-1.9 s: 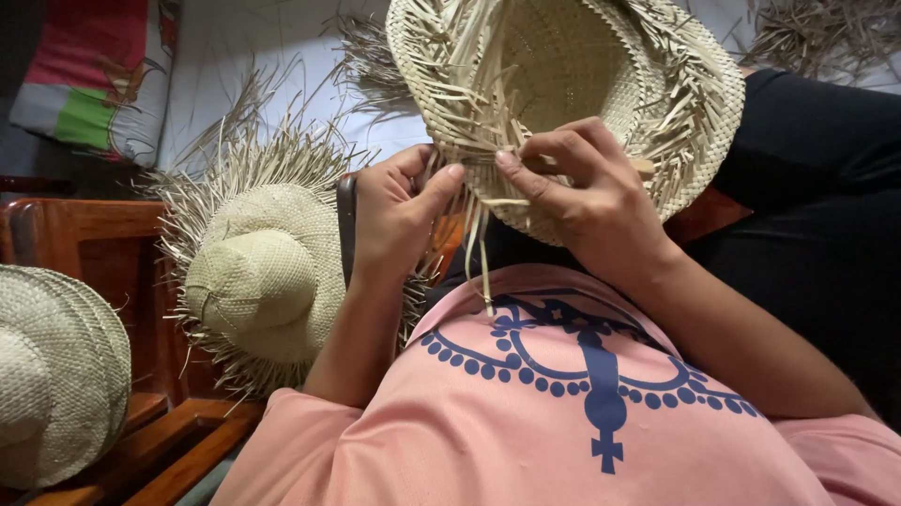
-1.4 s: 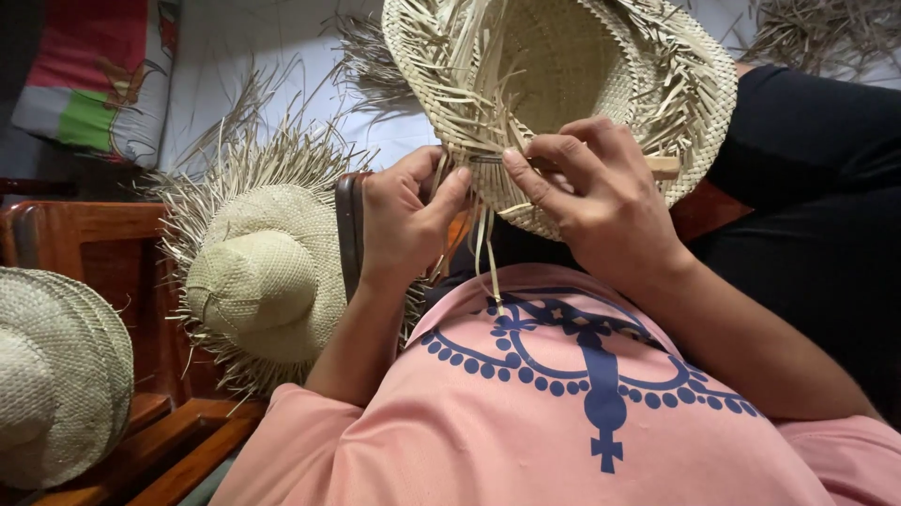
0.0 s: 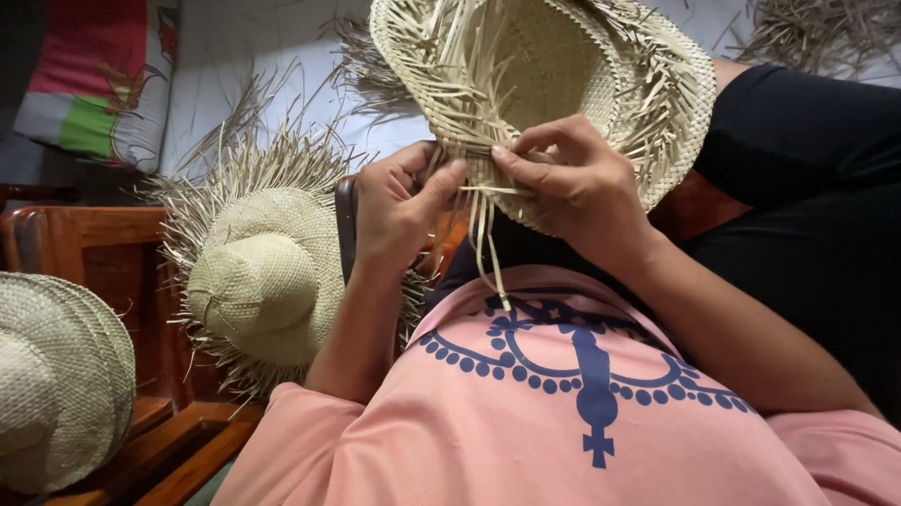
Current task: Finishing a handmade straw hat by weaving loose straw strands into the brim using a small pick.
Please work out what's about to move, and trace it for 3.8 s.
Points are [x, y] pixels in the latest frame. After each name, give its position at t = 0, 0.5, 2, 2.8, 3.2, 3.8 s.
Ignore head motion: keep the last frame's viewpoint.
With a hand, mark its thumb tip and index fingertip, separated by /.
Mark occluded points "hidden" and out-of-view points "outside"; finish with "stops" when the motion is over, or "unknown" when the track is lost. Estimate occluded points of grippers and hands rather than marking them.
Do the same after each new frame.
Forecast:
straw hat with loose strands tucked into the brim: [542, 84] [543, 90] [551, 85] [556, 64] [553, 84] [567, 79]
small metal pick with wooden handle: [528, 155] [545, 158] [574, 150] [566, 135] [558, 155] [568, 154]
left hand: [463, 165]/[471, 159] [456, 152]/[422, 190] [469, 135]/[454, 185] [503, 147]/[471, 170] [504, 168]/[467, 191] [521, 139]/[480, 188]
right hand: [503, 191]/[499, 156] [498, 179]/[492, 155] [582, 172]/[532, 164] [565, 166]/[542, 143] [549, 164]/[533, 154] [542, 158]/[533, 149]

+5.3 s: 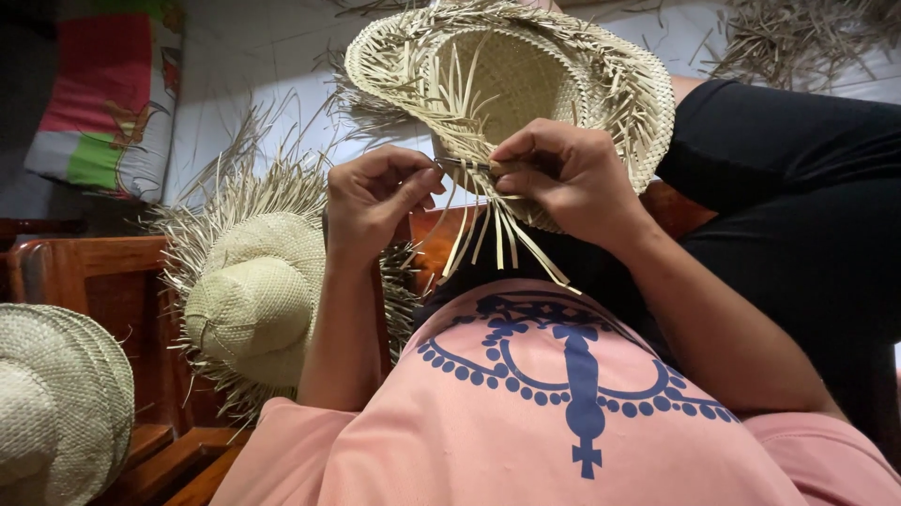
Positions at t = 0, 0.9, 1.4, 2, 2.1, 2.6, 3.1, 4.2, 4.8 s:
straw hat with loose strands tucked into the brim: [510, 104] [508, 106] [491, 112] [481, 115] [482, 115] [488, 115] [486, 114] [482, 115] [474, 118]
small metal pick with wooden handle: [512, 170] [517, 171] [462, 187] [461, 196] [464, 197] [483, 193] [512, 188] [533, 177] [505, 192]
left hand: [433, 170]/[432, 167] [430, 166]/[435, 158] [386, 168]/[393, 183] [430, 185]/[435, 199] [429, 184]/[435, 198] [423, 178]/[429, 180] [413, 177]/[408, 174] [390, 182]/[396, 178] [399, 183]/[405, 182]
right hand: [496, 178]/[492, 156] [488, 181]/[487, 163] [465, 196]/[443, 178] [458, 201]/[442, 185] [460, 201]/[446, 186] [509, 206]/[454, 188] [542, 199]/[468, 174] [538, 204]/[497, 171] [497, 210]/[507, 191]

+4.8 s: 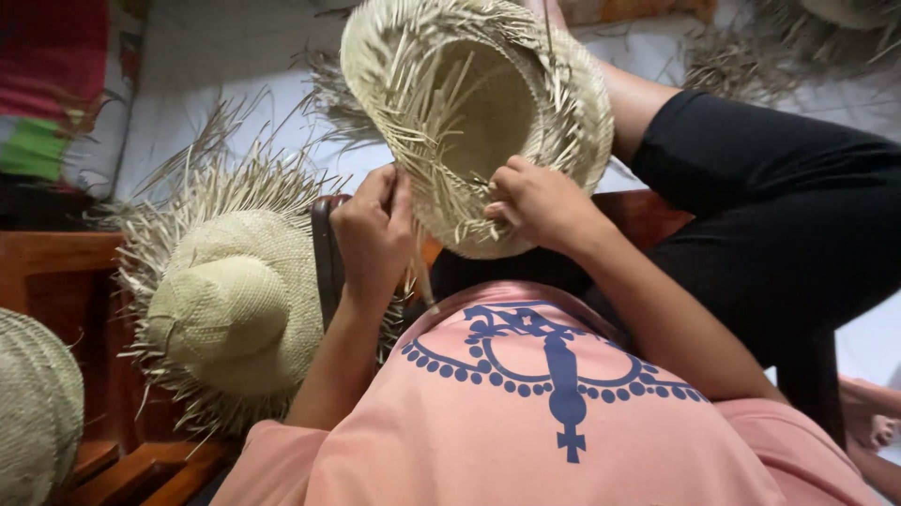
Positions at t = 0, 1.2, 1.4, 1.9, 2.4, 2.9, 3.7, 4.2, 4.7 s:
straw hat with loose strands tucked into the brim: [476, 119] [585, 96] [636, 96] [588, 133] [527, 163] [522, 167] [514, 177] stops
small metal pick with wooden handle: [498, 194] hidden hidden hidden hidden [521, 225] [489, 257] stops
left hand: [405, 178]/[410, 177] [371, 152]/[379, 151] [397, 131]/[394, 124] [389, 206]/[402, 176] [404, 239]/[422, 203] [415, 253]/[429, 239] [426, 252]/[430, 246] stops
right hand: [491, 211]/[499, 193] [761, 140]/[794, 183] [815, 136]/[834, 170] [734, 153]/[764, 177] [599, 232]/[567, 214] [471, 245]/[480, 235] [496, 270]/[481, 261] [496, 270]/[483, 258] [496, 275]/[485, 255]

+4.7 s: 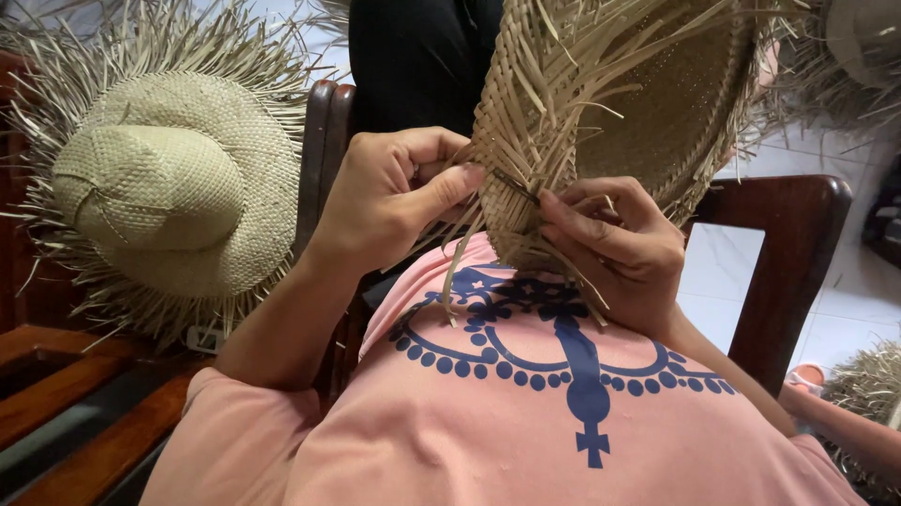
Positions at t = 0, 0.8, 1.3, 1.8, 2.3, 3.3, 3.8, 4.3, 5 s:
straw hat with loose strands tucked into the brim: [619, 110] [619, 109] [621, 109] [622, 106] [633, 107] [646, 102] [649, 94] [642, 86] [615, 90]
small metal pick with wooden handle: [549, 205] [545, 198] [539, 199] [533, 194] [514, 175] [516, 174] [516, 174] [505, 179] [494, 180]
left hand: [484, 175]/[488, 175] [482, 171]/[481, 172] [482, 163]/[485, 172] [478, 166]/[473, 183] [471, 190]/[435, 220] [449, 144]/[451, 149] [460, 157]/[457, 144] [447, 153]/[444, 130] [434, 127]/[427, 138]
right hand: [546, 228]/[548, 200] [541, 215]/[535, 191] [533, 216]/[532, 190] [529, 208]/[529, 187] [515, 199]/[521, 171] [514, 204]/[524, 169] [508, 205]/[516, 169] [501, 210]/[504, 176] [499, 207]/[503, 174]

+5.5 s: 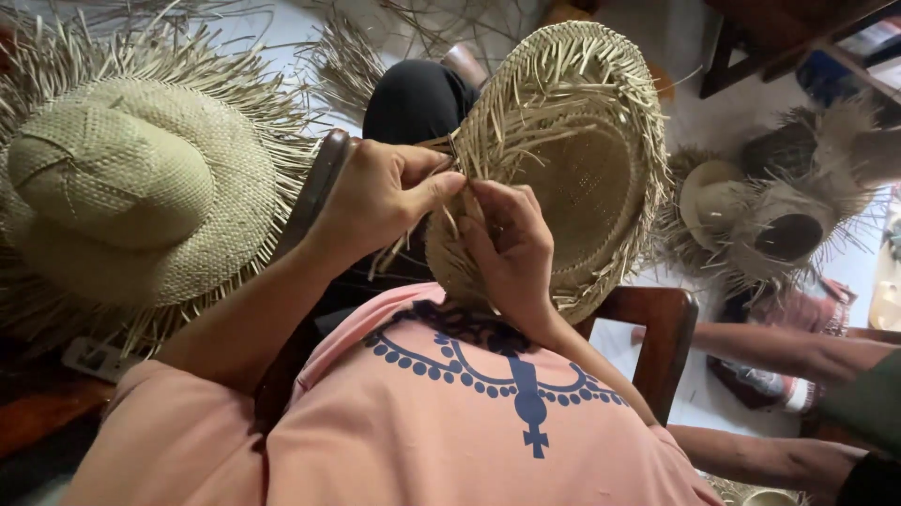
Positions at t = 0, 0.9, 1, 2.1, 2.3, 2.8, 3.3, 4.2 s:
small metal pick with wooden handle: [472, 204] [499, 265] [503, 270] [515, 273] [511, 275] [525, 229] [534, 218] [499, 227]
left hand: [457, 181]/[452, 173] [461, 171]/[473, 167] [460, 172]/[470, 166] [466, 171]/[477, 172] [469, 180]/[478, 175] [462, 182]/[483, 186] [452, 196]/[468, 196] [457, 197]/[465, 201]
right hand: [467, 217]/[480, 182] [503, 282]/[500, 246] [509, 286]/[504, 250] [507, 297]/[503, 256] [504, 299]/[506, 256] [488, 225]/[504, 231] [539, 229]/[526, 174] [510, 248]/[500, 223]

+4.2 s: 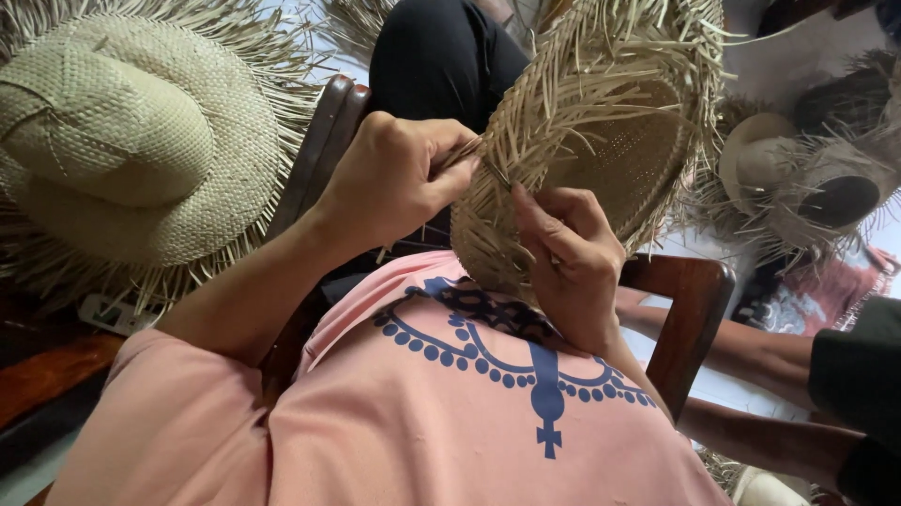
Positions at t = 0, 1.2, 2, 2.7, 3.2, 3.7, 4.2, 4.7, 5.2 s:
small metal pick with wooden handle: [517, 195] [517, 190] [516, 188] [512, 189] [505, 178] [504, 181] [510, 174] [509, 179] [499, 196]
left hand: [469, 159]/[478, 164] [473, 154]/[489, 156] [472, 153]/[495, 154] [472, 153]/[488, 156] [471, 157]/[486, 162] [477, 135]/[492, 153] [480, 151]/[493, 164] [481, 152]/[482, 165] [461, 140]/[474, 165]
right hand: [528, 220]/[518, 191] [519, 211]/[519, 186] [519, 216]/[520, 186] [512, 212]/[517, 189] [514, 201]/[508, 177] [504, 204]/[507, 177] [509, 193]/[508, 174] [499, 189]/[522, 146] [496, 219]/[525, 177]

